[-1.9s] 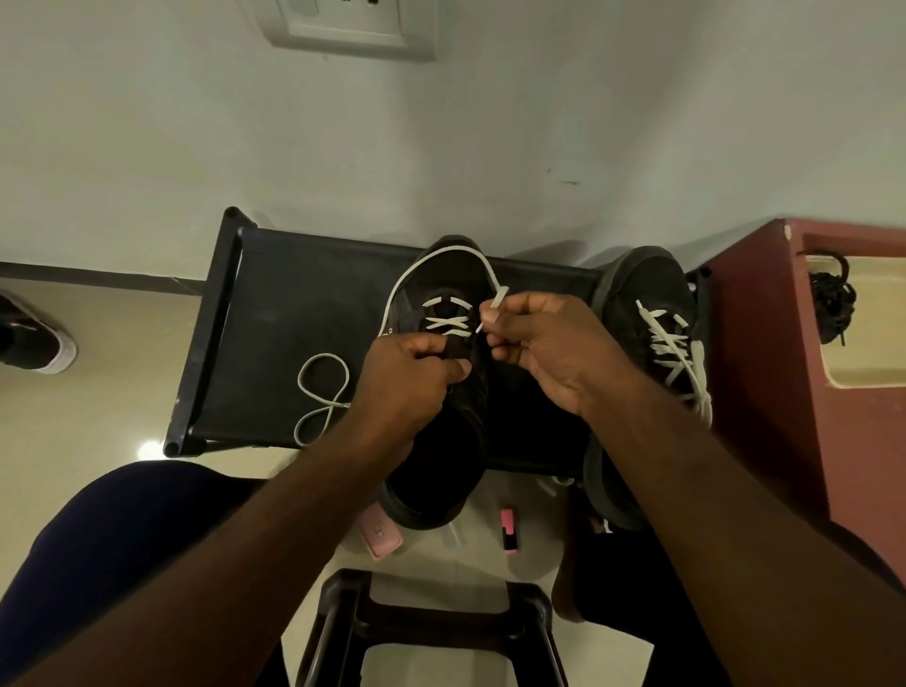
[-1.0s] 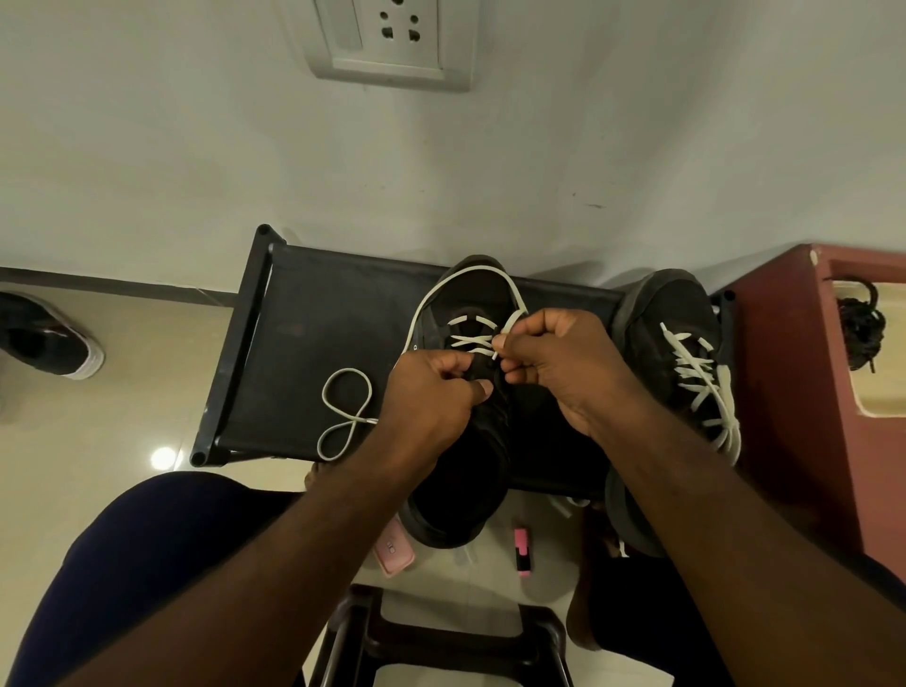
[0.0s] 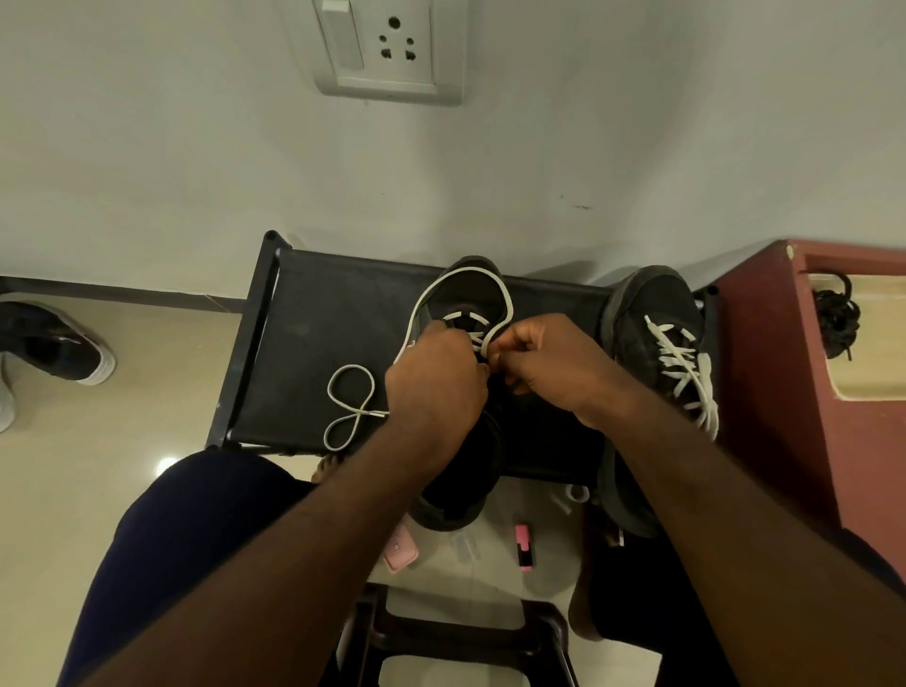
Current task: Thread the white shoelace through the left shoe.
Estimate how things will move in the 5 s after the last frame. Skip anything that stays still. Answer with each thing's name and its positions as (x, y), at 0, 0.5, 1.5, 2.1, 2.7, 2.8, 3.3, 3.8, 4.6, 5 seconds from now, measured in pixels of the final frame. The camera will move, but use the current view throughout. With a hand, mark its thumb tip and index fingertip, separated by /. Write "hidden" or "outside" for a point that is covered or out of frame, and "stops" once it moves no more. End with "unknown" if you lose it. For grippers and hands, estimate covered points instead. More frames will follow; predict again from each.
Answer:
white shoelace: (470, 320) (463, 352) (463, 387) (464, 345) (461, 341) (460, 341) (458, 341) (457, 337) (490, 465) (437, 327)
black sneaker: (462, 394) (455, 410) (430, 425) (451, 399) stops
left hand: (484, 358)/(466, 356) (461, 288)/(498, 306) (422, 370)/(387, 413) (445, 356)/(422, 354) (445, 345)/(431, 366) (441, 343)/(430, 363) (420, 338)/(424, 347) (438, 379)/(428, 380) (506, 385)/(509, 375) (358, 301)/(366, 301)
right hand: (495, 359)/(485, 362) (478, 365)/(488, 345) (511, 331)/(491, 337) (485, 373)/(496, 349) (494, 351)/(490, 359) (488, 351)/(485, 358) (495, 353)/(482, 353) (484, 391)/(469, 353) (486, 356)/(471, 362) (558, 323)/(543, 368)

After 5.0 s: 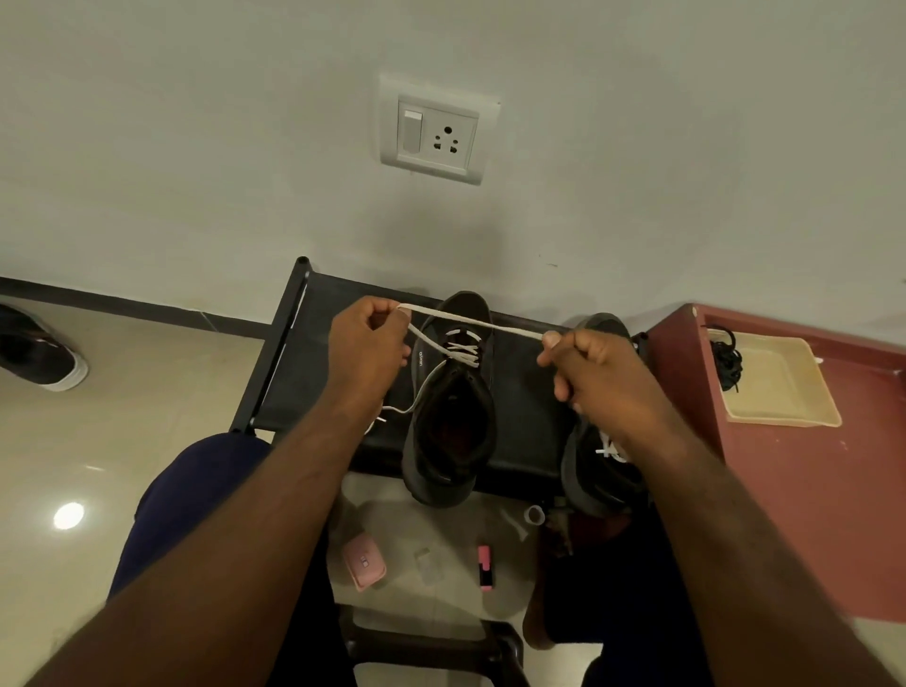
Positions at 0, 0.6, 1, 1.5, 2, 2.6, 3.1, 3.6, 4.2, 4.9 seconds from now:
white shoelace: (460, 333) (475, 335) (474, 339) (471, 342) (465, 342) (454, 342) (443, 347) (440, 346) (437, 352) (454, 343)
left hand: (401, 310)/(407, 311) (447, 362)/(442, 352) (464, 397)/(458, 376) (458, 390)/(458, 377) (453, 391)/(448, 382) (438, 402)/(437, 395) (435, 405)/(436, 399) (437, 402)/(436, 395) (439, 400)/(435, 394) (443, 392)/(439, 359)
right hand: (549, 331)/(537, 363) (523, 384)/(516, 355) (516, 367)/(508, 362) (480, 361)/(483, 375) (490, 345)/(478, 330) (468, 340)/(465, 334) (445, 355)/(446, 357) (443, 356)/(443, 358) (447, 354)/(451, 353) (458, 407)/(452, 410)

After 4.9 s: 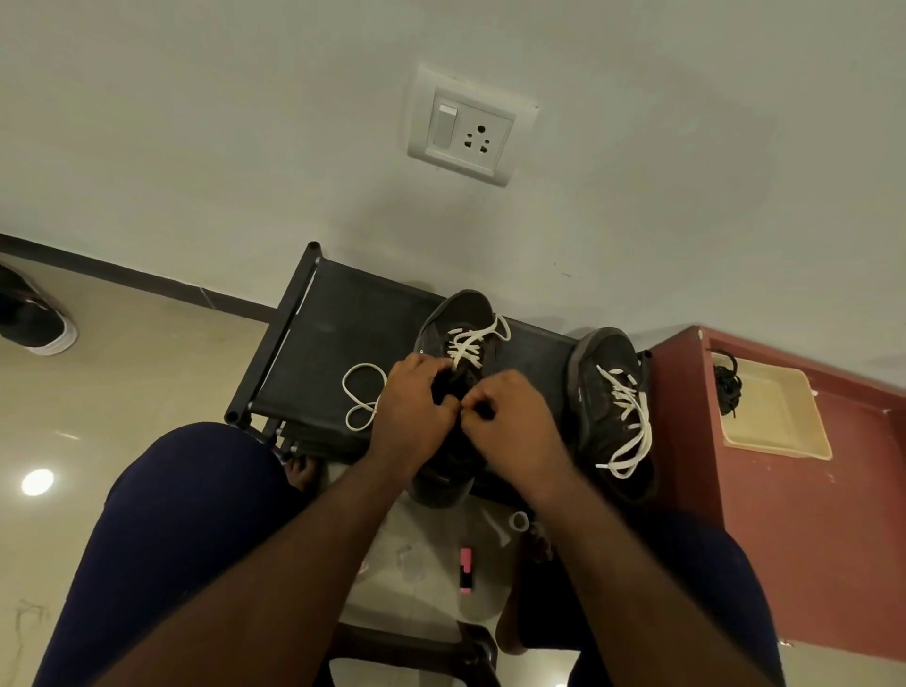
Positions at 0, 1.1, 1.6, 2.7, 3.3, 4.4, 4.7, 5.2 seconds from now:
white shoelace: (467, 346) (480, 358) (460, 359) (470, 368) (493, 373) (465, 381) (464, 360) (466, 355)
left hand: (450, 393)/(448, 360) (449, 396)/(451, 368) (450, 398)/(451, 377) (440, 381)/(446, 355) (505, 385)/(507, 374) (497, 347)/(508, 330) (460, 348)/(461, 353) (475, 382)/(471, 382)
right hand: (465, 410)/(459, 412) (524, 314)/(526, 339) (466, 346)/(462, 380) (509, 368)/(492, 400) (511, 359)/(505, 391) (496, 340)/(491, 347) (497, 341)/(490, 352) (493, 389)/(495, 385)

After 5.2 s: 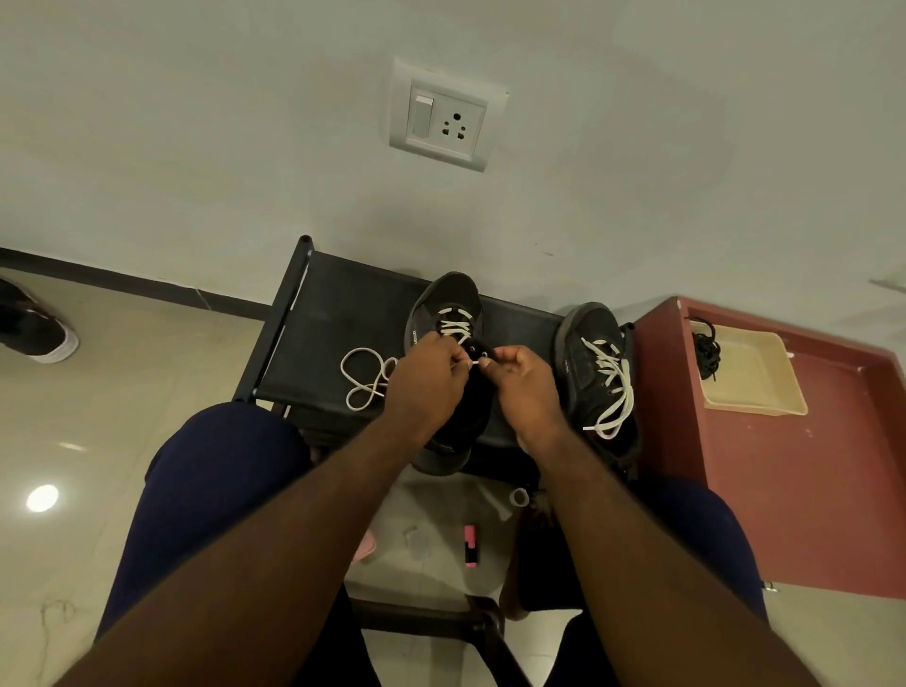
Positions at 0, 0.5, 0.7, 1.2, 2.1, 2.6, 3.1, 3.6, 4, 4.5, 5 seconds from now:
white shoelace: (454, 331) (455, 331) (455, 330) (456, 331) (460, 329) (460, 328) (457, 330) (460, 331) (465, 332) (471, 341) (458, 330)
left hand: (464, 356)/(461, 357) (470, 351)/(466, 353) (468, 349)/(465, 351) (470, 348)/(468, 352) (468, 365)/(471, 349) (485, 362)/(484, 361) (482, 368)/(472, 341) (486, 378)/(472, 353) (485, 377)/(469, 351) (475, 382)/(454, 331) (444, 359)/(439, 353)
right hand: (482, 363)/(484, 359) (490, 365)/(481, 361) (490, 365)/(480, 361) (488, 363)/(478, 359) (478, 358)/(481, 357) (490, 338)/(483, 339) (503, 382)/(509, 382) (493, 331)/(493, 345) (495, 325)/(499, 358) (534, 322)/(533, 339) (489, 362)/(492, 379)

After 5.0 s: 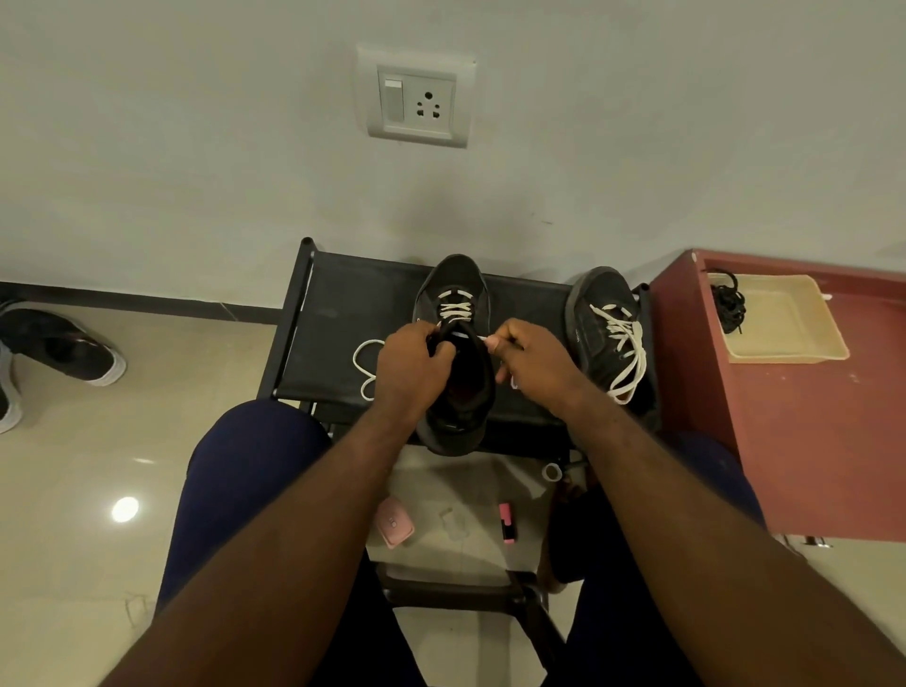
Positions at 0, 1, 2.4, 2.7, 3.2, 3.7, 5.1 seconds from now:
white shoelace: (456, 310) (454, 318) (480, 329) (465, 310) (467, 311) (470, 312) (476, 317)
left hand: (445, 340)/(441, 335) (434, 349)/(426, 375) (482, 352)/(489, 320) (427, 299)/(427, 285) (470, 372)/(462, 369) (466, 353)/(463, 346) (449, 315)/(461, 318)
right hand: (490, 338)/(495, 354) (466, 353)/(466, 362) (473, 340)/(476, 348) (526, 312)/(532, 343) (517, 293)/(507, 287) (481, 326)/(484, 304) (482, 368)/(472, 324)

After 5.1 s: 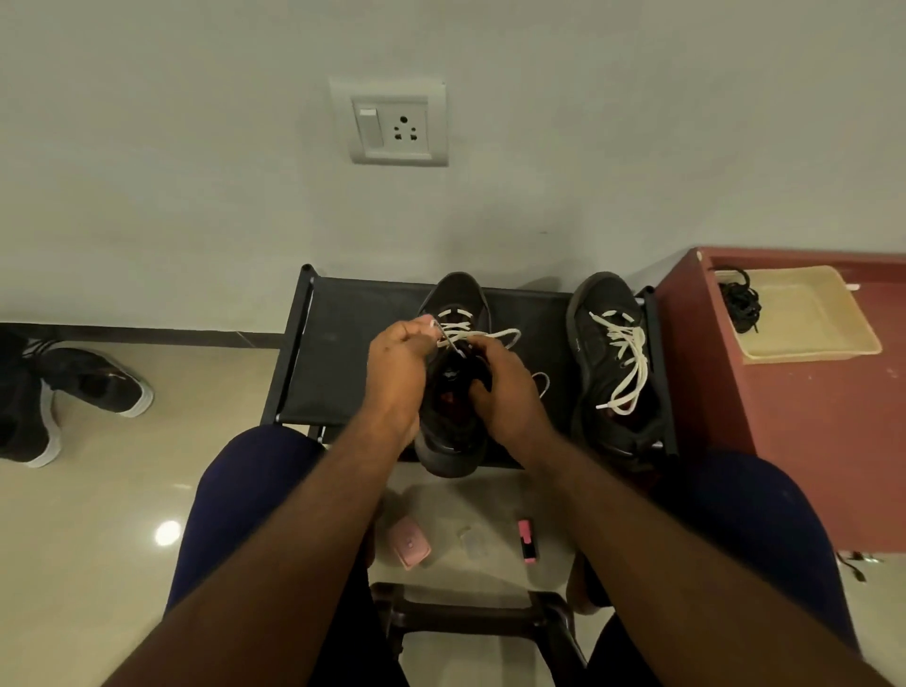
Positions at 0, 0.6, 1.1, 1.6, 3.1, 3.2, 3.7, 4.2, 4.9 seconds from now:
white shoelace: (462, 334) (447, 344) (432, 346) (377, 302) (430, 347) (433, 347) (444, 329) (462, 351) (453, 345)
left hand: (435, 333)/(446, 335) (405, 382)/(402, 378) (422, 351)/(429, 363) (316, 233)/(322, 242) (397, 313)/(404, 333) (396, 314)/(405, 332) (419, 329)/(428, 348) (448, 379)/(435, 364) (432, 366)/(435, 355)
right hand: (477, 384)/(464, 340) (481, 387)/(481, 325) (478, 382)/(495, 323) (483, 381)/(491, 333) (463, 370)/(476, 347) (453, 371)/(460, 339) (510, 270)/(498, 294) (472, 208)/(475, 269) (477, 324)/(468, 299)

